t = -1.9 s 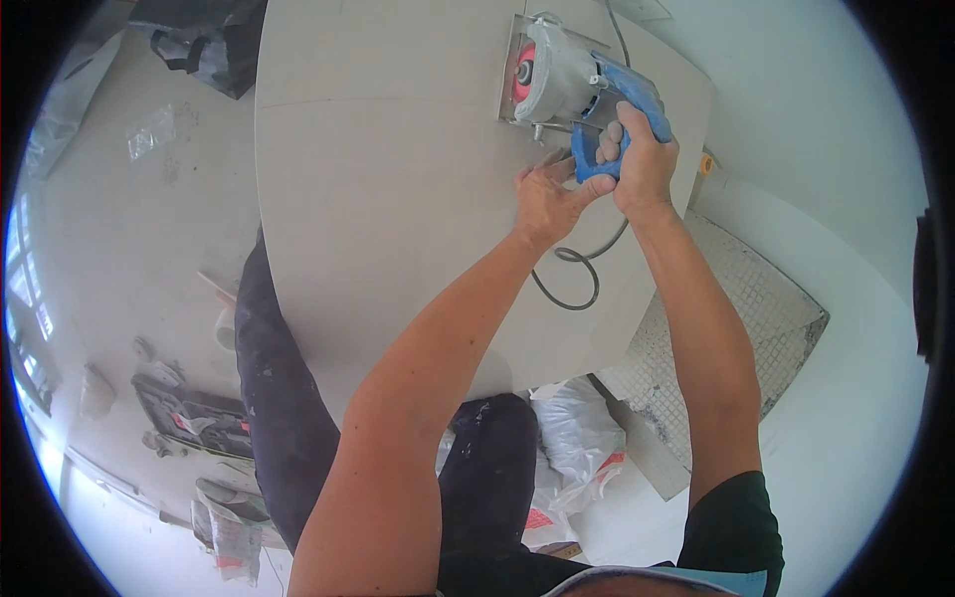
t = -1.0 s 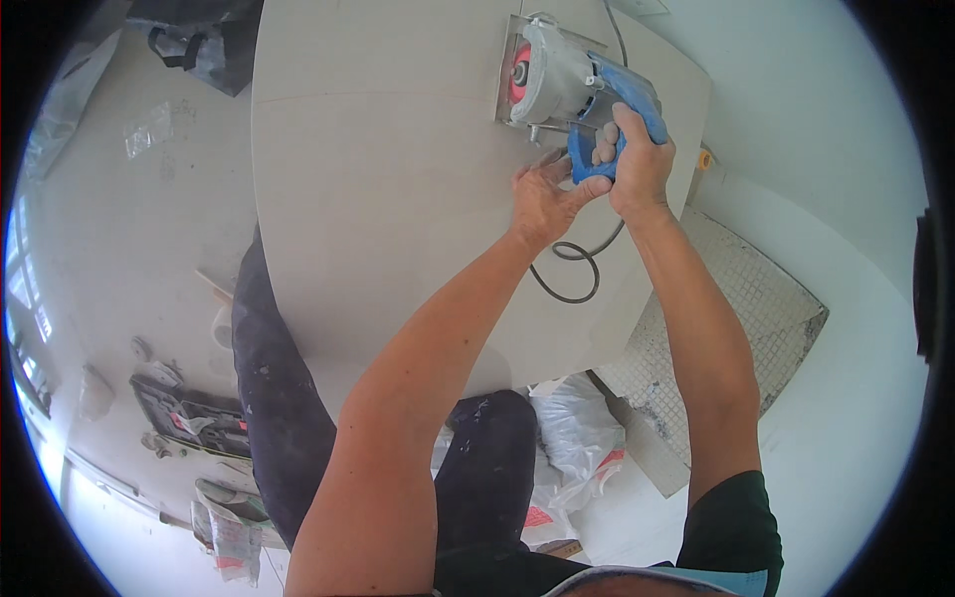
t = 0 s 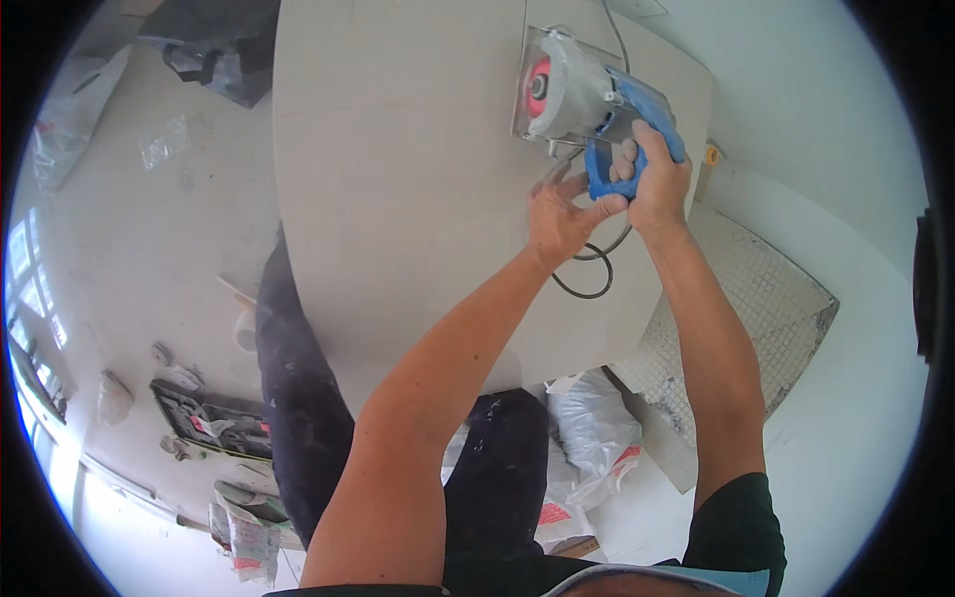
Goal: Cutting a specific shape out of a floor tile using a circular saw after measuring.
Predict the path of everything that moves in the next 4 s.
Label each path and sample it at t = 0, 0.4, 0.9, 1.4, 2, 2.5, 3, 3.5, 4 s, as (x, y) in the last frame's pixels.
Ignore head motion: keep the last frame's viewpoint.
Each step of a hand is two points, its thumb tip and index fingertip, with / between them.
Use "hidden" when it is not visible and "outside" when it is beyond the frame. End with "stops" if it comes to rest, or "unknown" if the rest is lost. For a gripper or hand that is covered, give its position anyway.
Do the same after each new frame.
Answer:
blue and grey circular saw: (591, 104) (620, 92) (626, 74) (712, 212) (812, 328) (805, 336) (807, 351) (816, 379) (776, 327)
white plastic rack: hidden (586, 373) (586, 373) (586, 373) (586, 373) (586, 373) (586, 373) (586, 373) (590, 322)
left hand: (625, 209)/(600, 179) outside unknown
right hand: (637, 125)/(636, 135) (671, 132)/(667, 121) (686, 121)/(681, 126) (767, 186)/(759, 213) (780, 399)/(765, 360) (764, 428)/(751, 387) (768, 431)/(755, 397) (765, 471)/(764, 431) (718, 460)/(713, 404)

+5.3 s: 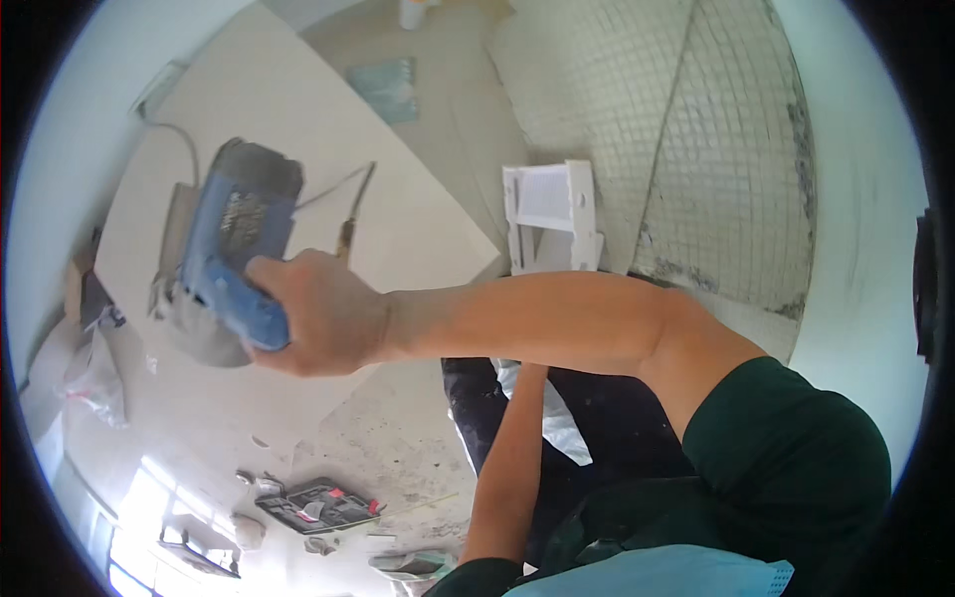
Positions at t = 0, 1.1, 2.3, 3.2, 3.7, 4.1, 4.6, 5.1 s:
blue and grey circular saw: (231, 246) (196, 263) (161, 226) (158, 266) (163, 272) stops
white plastic rack: (549, 213) (548, 307) stops
left hand: (565, 322)/(534, 301) (526, 219)/(509, 226) (383, 148)/(335, 161) unknown
right hand: (257, 342)/(268, 307) (232, 281)/(240, 253) (138, 202)/(143, 196) (133, 272)/(133, 269) (139, 279)/(140, 275) stops

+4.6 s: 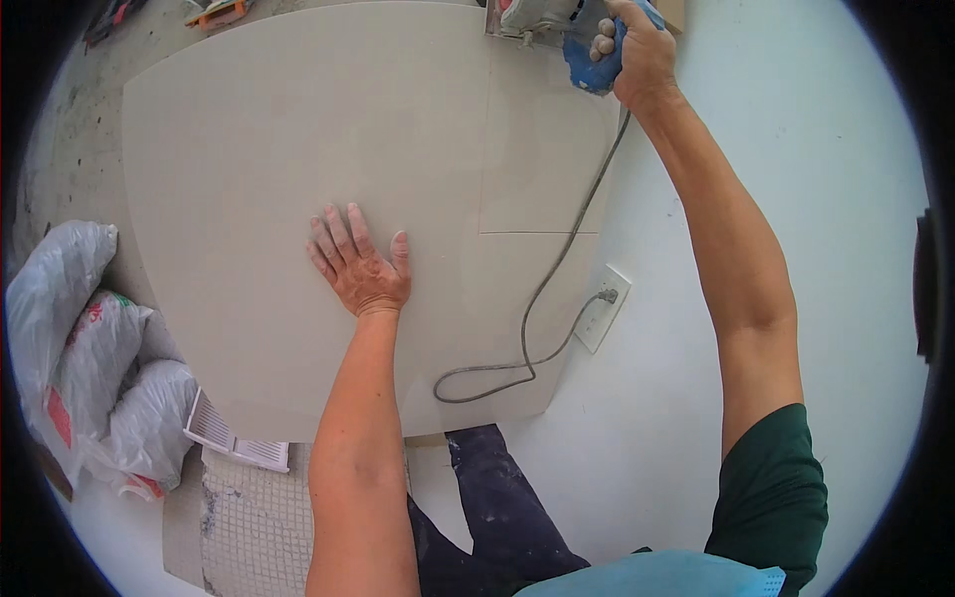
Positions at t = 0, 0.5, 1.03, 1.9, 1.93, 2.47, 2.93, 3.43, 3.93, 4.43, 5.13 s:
blue and grey circular saw: (564, 21) (563, 22) (564, 25) (565, 31) (565, 32) (567, 29) (564, 25) (565, 23) (563, 27) (563, 33) (565, 42)
right hand: outside/(612, 7) (610, 0)/(612, 5) (610, 3)/(609, 5) (609, 16)/(611, 21) (608, 15)/(610, 21) (605, 16)/(607, 24) (604, 9)/(606, 17) (602, 11)/(604, 19) (603, 16)/(604, 25) (605, 21)/(605, 31) (610, 34)/(609, 47)

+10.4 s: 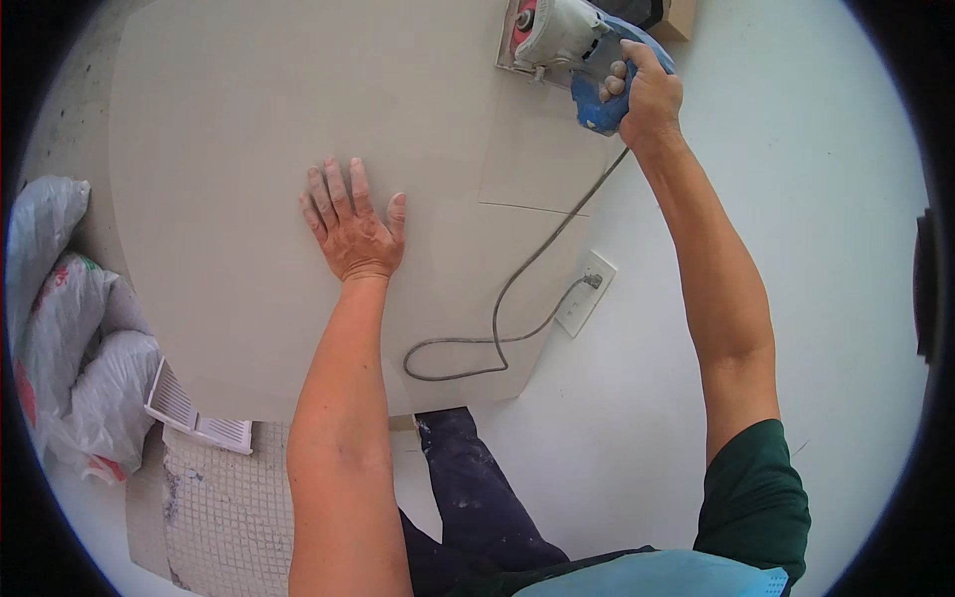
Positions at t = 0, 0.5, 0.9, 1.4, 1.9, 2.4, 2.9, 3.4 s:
blue and grey circular saw: (582, 45) (581, 49) (580, 51) (577, 55) (578, 58) (577, 61) stops
right hand: (625, 44)/(623, 56) (626, 48)/(620, 58) (625, 51)/(620, 60) (624, 56)/(620, 64) (624, 60)/(619, 67) (624, 64)/(618, 72) (623, 67)/(619, 75) (624, 72)/(619, 79)

